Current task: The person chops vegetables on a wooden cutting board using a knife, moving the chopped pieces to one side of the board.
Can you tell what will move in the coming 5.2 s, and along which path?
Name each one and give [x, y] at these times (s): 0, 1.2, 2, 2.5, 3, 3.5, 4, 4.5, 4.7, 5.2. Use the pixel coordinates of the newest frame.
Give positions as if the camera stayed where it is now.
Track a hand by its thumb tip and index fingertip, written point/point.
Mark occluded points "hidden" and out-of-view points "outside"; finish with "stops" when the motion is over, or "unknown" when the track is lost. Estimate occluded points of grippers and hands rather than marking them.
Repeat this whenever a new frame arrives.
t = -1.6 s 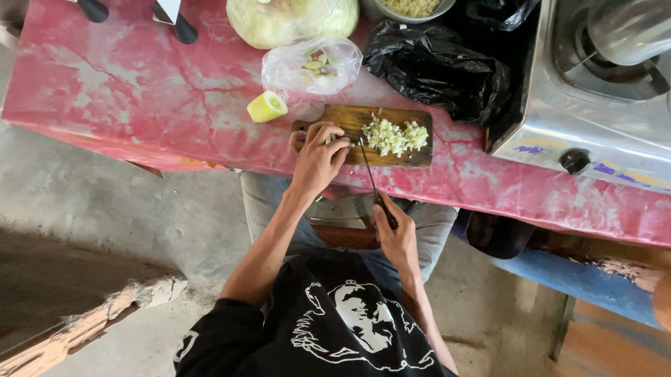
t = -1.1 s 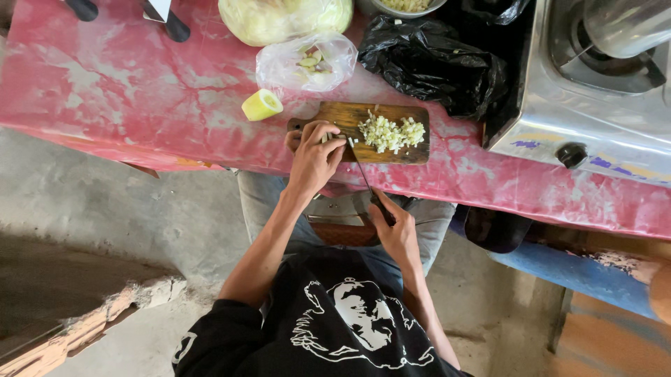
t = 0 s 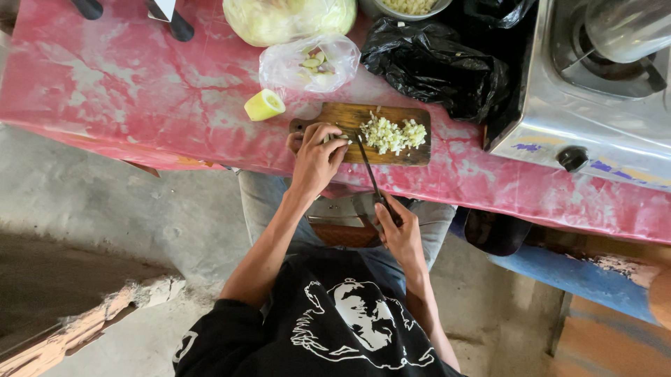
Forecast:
thin pale vegetable strips: [339, 138] [352, 125] [346, 135] [344, 136] [345, 132] [337, 133] [330, 133] [322, 133] [323, 134] [331, 142]
left hand: [345, 148]/[346, 143] [353, 133]/[352, 123] [351, 146]/[353, 142] [349, 147]/[349, 144] [350, 142]/[352, 139] [352, 151]/[357, 141] [351, 156]/[368, 136] [348, 163]/[365, 152] [350, 164]/[369, 138] [340, 144]/[342, 126]
right hand: [377, 207]/[378, 191] [384, 207]/[384, 192] [380, 211]/[381, 194] [378, 202]/[378, 186] [374, 198]/[374, 183] [381, 203]/[381, 187] [382, 206]/[389, 185] [379, 208]/[388, 188] [378, 210]/[388, 189] [386, 208]/[393, 191]

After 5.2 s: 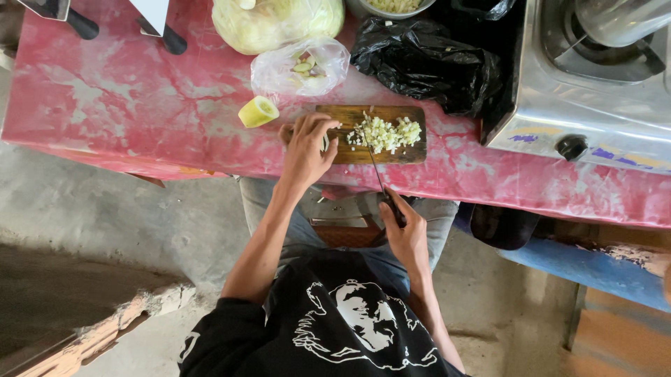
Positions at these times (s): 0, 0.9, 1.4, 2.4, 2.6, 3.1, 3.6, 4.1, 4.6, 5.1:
black-handled kitchen knife: [380, 181] [361, 169] [371, 167] [370, 172] [371, 171] [374, 168] [370, 173] stops
thin pale vegetable strips: [325, 141] [324, 142] [324, 143] [350, 138] [353, 140] [351, 137] stops
left hand: [334, 143]/[335, 124] [332, 145]/[329, 137] [337, 146]/[342, 140] [347, 144]/[349, 137] [346, 144]/[348, 140] stops
right hand: [382, 205]/[388, 187] [366, 191]/[365, 177] [374, 188]/[376, 174] [374, 193]/[374, 180] [378, 198]/[376, 185] [378, 188]/[378, 174] [376, 193]/[375, 181] [378, 195]/[376, 183] [375, 192]/[372, 180] [371, 192]/[375, 178]

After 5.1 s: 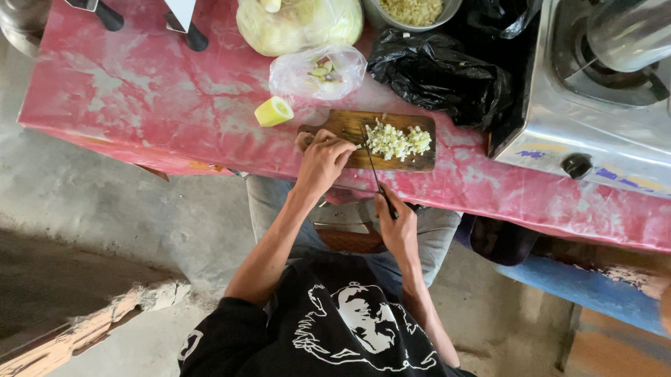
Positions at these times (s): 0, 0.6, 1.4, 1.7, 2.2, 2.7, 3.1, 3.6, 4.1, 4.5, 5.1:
thin pale vegetable strips: [358, 147] hidden hidden hidden [331, 140] [343, 138] [346, 139] [348, 140] stops
left hand: [350, 151]/[353, 148] [348, 152]/[348, 149] [348, 153]/[348, 150] [348, 153]/[349, 146] [332, 150]/[330, 142] [337, 143]/[338, 141] [341, 145]/[338, 141] [341, 147]/[343, 141] [344, 146]/[343, 143] [346, 147]/[345, 142] [345, 152]/[346, 144]

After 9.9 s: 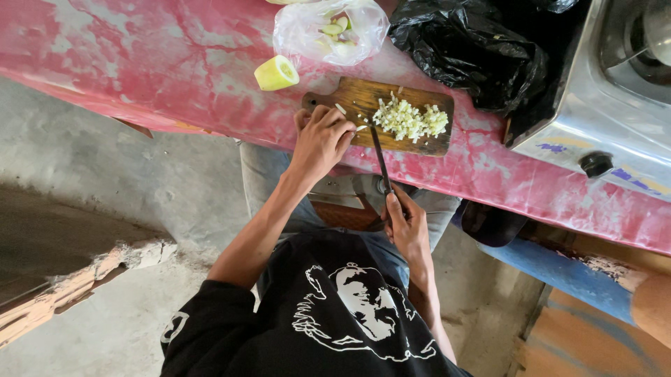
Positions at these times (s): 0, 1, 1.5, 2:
black-handled kitchen knife: [386, 177] [379, 174] [374, 171] [372, 169]

